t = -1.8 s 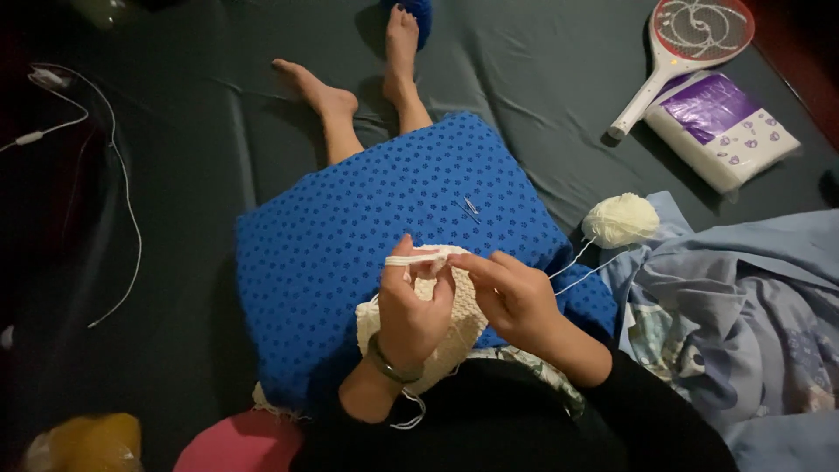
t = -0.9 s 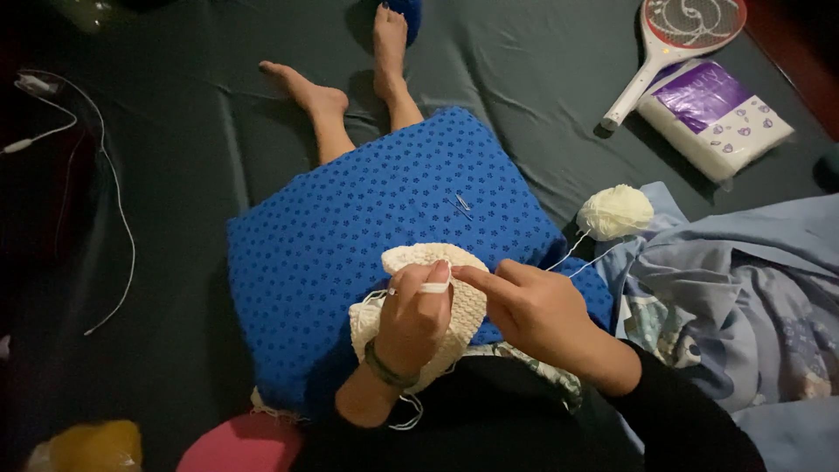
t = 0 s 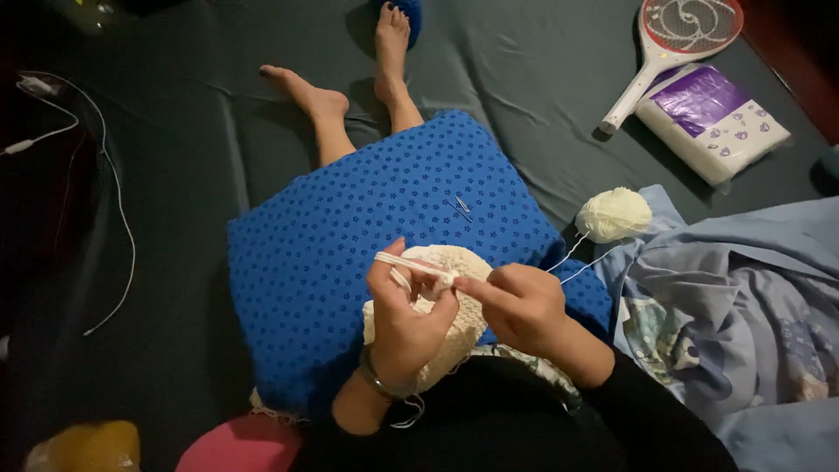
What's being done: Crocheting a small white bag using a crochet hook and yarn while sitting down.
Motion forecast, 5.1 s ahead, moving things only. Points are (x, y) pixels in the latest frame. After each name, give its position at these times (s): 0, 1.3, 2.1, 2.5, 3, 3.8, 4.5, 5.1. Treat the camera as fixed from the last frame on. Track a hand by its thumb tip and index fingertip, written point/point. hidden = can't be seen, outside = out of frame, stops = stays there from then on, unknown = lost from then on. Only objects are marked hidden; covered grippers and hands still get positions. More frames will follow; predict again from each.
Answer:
white crocheted bag: (446, 315) (451, 316) (449, 322) (453, 320) (450, 320) (454, 321) (464, 321) (483, 327)
purple-handled crochet hook: (459, 282) (455, 279) (465, 287) (476, 279) (477, 278) (484, 290) (486, 266) (474, 282)
left hand: (451, 289)/(401, 243) (443, 289)/(380, 239) (441, 289)/(410, 223) (449, 280)/(414, 217) (453, 286)/(427, 221) (453, 293)/(460, 237) (460, 265)/(433, 212) (479, 291)/(462, 242)
right hand: (488, 288)/(457, 280) (463, 296)/(455, 276) (491, 294)/(469, 286) (486, 285)/(473, 276) (501, 286)/(483, 278) (515, 302)/(495, 295) (502, 270)/(487, 241) (475, 276)/(485, 286)

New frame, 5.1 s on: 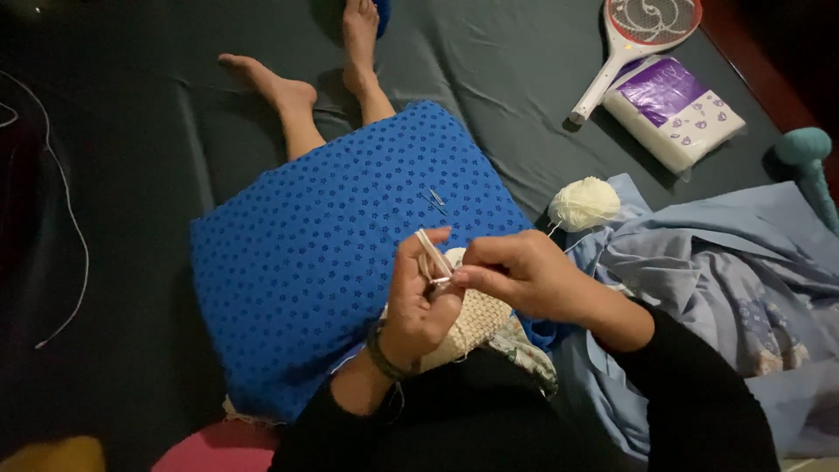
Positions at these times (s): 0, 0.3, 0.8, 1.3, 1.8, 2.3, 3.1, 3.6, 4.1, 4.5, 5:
white crocheted bag: (465, 321) (463, 318) (462, 317) (466, 316) (447, 314) (426, 313) (428, 312) (429, 319) (441, 317) (443, 312) (447, 307)
purple-handled crochet hook: (455, 277) (461, 261) (473, 252) (495, 247) (459, 249) (414, 245) (437, 253) (422, 290) (453, 276) (465, 274) (466, 263)
left hand: (461, 286)/(442, 237) (452, 284)/(441, 238) (461, 283)/(447, 234) (454, 287)/(447, 235) (400, 253)/(410, 240) (299, 258)/(306, 255) (368, 265)/(392, 255) (385, 296)/(419, 280) (434, 283)/(440, 252) (446, 276)/(433, 237) (437, 274)/(435, 260)
right hand: (456, 270)/(466, 281) (461, 257)/(470, 279) (469, 259)/(477, 276) (468, 262)/(476, 257) (425, 273)/(427, 262) (413, 253)/(387, 232) (430, 266)/(426, 246) (435, 275)/(441, 286) (453, 277)/(451, 267) (469, 281)/(461, 274) (469, 271)/(470, 263)

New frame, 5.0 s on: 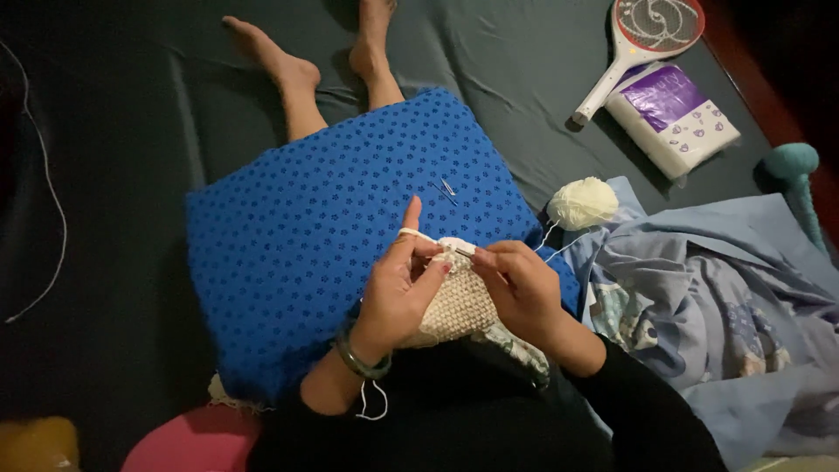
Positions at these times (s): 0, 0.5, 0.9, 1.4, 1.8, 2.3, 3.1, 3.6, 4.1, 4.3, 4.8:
white crocheted bag: (452, 299) (452, 301) (459, 304) (465, 300) (457, 297) (451, 296) (438, 301) (434, 297) (402, 276) (358, 309) (356, 333)
purple-handled crochet hook: (472, 256) (481, 262) (482, 255) (504, 215) (479, 172) (479, 203) (439, 226) (431, 186) (347, 183) (325, 252) (378, 205)
left hand: (444, 265)/(442, 251) (437, 272)/(445, 265) (463, 271)/(465, 271) (474, 272)/(474, 269) (446, 238)/(438, 196) (408, 225)/(412, 193) (425, 253)/(408, 177) (423, 220)/(432, 171) (374, 238)/(351, 157) (348, 282)/(293, 185) (365, 227)/(374, 193)
right hand: (475, 264)/(476, 256) (491, 266)/(488, 260) (474, 269)/(479, 266) (475, 223)/(495, 253) (457, 212)/(458, 192) (449, 243)/(443, 226) (434, 239)/(433, 230) (437, 198)/(427, 167) (342, 230)/(325, 175) (328, 285)/(314, 236) (396, 215)/(384, 181)

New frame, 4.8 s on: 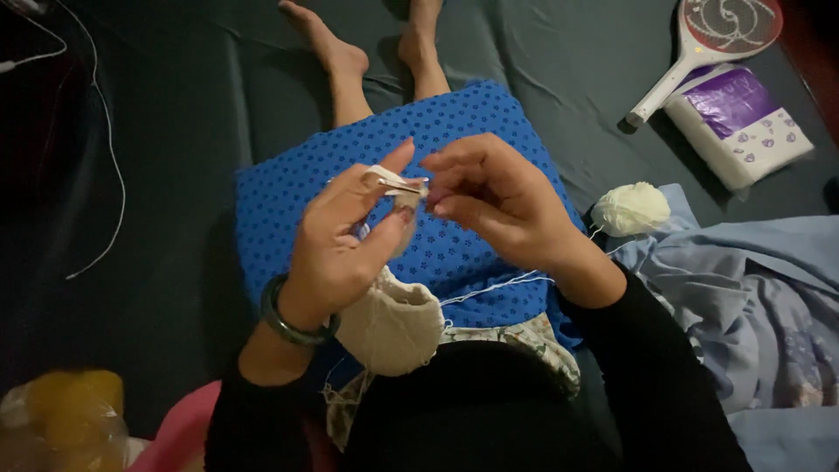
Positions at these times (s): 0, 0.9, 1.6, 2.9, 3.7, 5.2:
white crocheted bag: (391, 317) (397, 316) (374, 294) (366, 274) (359, 275) (367, 275)
purple-handled crochet hook: (422, 191) (454, 214) (466, 244) (453, 242) (455, 241) (489, 263)
left hand: (407, 212)/(419, 179) (439, 239)/(434, 169) (442, 257)/(462, 231) (438, 243)/(420, 208) (449, 249)/(447, 248) (471, 274)/(473, 268)
right hand: (439, 203)/(431, 167) (473, 223)/(457, 207) (513, 231)/(472, 239) (466, 249)/(449, 240) (476, 256)/(455, 246) (513, 269)/(479, 253)

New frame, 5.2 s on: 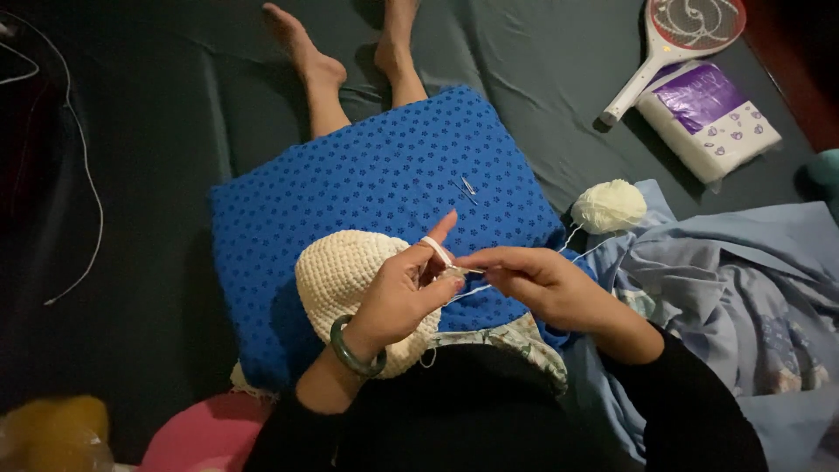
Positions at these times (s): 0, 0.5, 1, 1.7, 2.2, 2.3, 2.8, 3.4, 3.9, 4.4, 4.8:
white crocheted bag: (351, 288) (354, 284) (359, 289) (361, 290) (363, 292) (363, 292) (366, 294) (384, 314) (401, 330) (422, 319) (428, 325)
purple-handled crochet hook: (472, 270) (470, 266) (477, 277) (480, 279) (484, 274) (485, 278) (485, 276) (475, 213) (434, 193) (392, 252) (400, 250)
left hand: (454, 281)/(457, 275) (459, 272)/(463, 264) (455, 280)/(458, 275) (451, 293)/(456, 286) (451, 294)/(466, 253) (451, 295)/(467, 263) (458, 282)/(469, 262) (451, 230)/(431, 157) (417, 229)/(375, 178) (384, 281)/(307, 263) (381, 280)/(329, 227)
right hand: (495, 275)/(461, 260) (479, 276)/(474, 257) (499, 281)/(483, 279) (498, 283)/(491, 283) (507, 280)/(491, 279) (509, 280)/(495, 282) (499, 277)/(480, 258) (490, 228)/(466, 189) (454, 208)/(425, 175) (415, 264)/(378, 233) (415, 256)/(384, 237)

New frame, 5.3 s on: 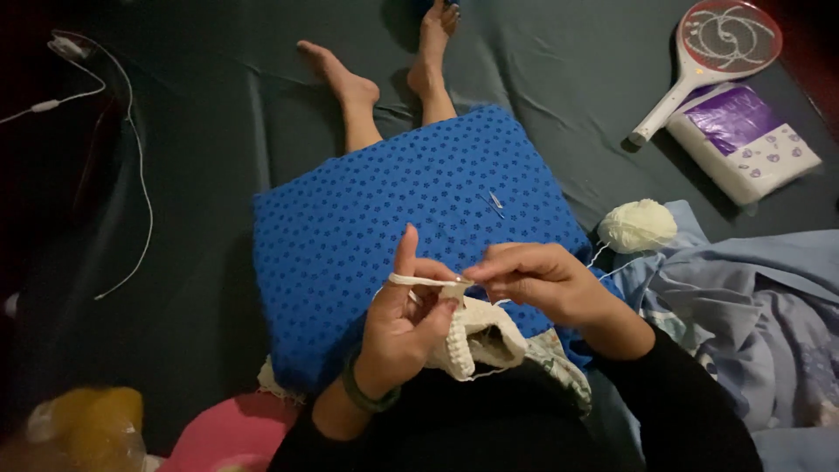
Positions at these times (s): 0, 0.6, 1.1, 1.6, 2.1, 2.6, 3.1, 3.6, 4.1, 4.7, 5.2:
purple-handled crochet hook: (477, 283) (508, 290) (504, 293) (468, 281) (462, 283) (481, 284) (515, 288) (513, 286) (489, 285) (487, 282) (483, 283)
left hand: (450, 303)/(405, 234) (454, 303)/(431, 258) (455, 300)/(438, 261) (455, 284)/(420, 246) (466, 292)/(450, 276) (442, 294)/(438, 258) (460, 292)/(478, 241) (456, 286)/(473, 237) (458, 290)/(475, 248) (459, 293)/(469, 242) (451, 286)/(446, 234)
right hand: (495, 281)/(466, 272) (515, 293)/(477, 291) (505, 303)/(472, 290) (480, 298)/(467, 277) (478, 292)/(459, 278) (496, 290)/(477, 277) (529, 308)/(473, 278) (527, 309)/(479, 277) (539, 307)/(487, 280) (527, 293)/(489, 283) (505, 297)/(482, 270)

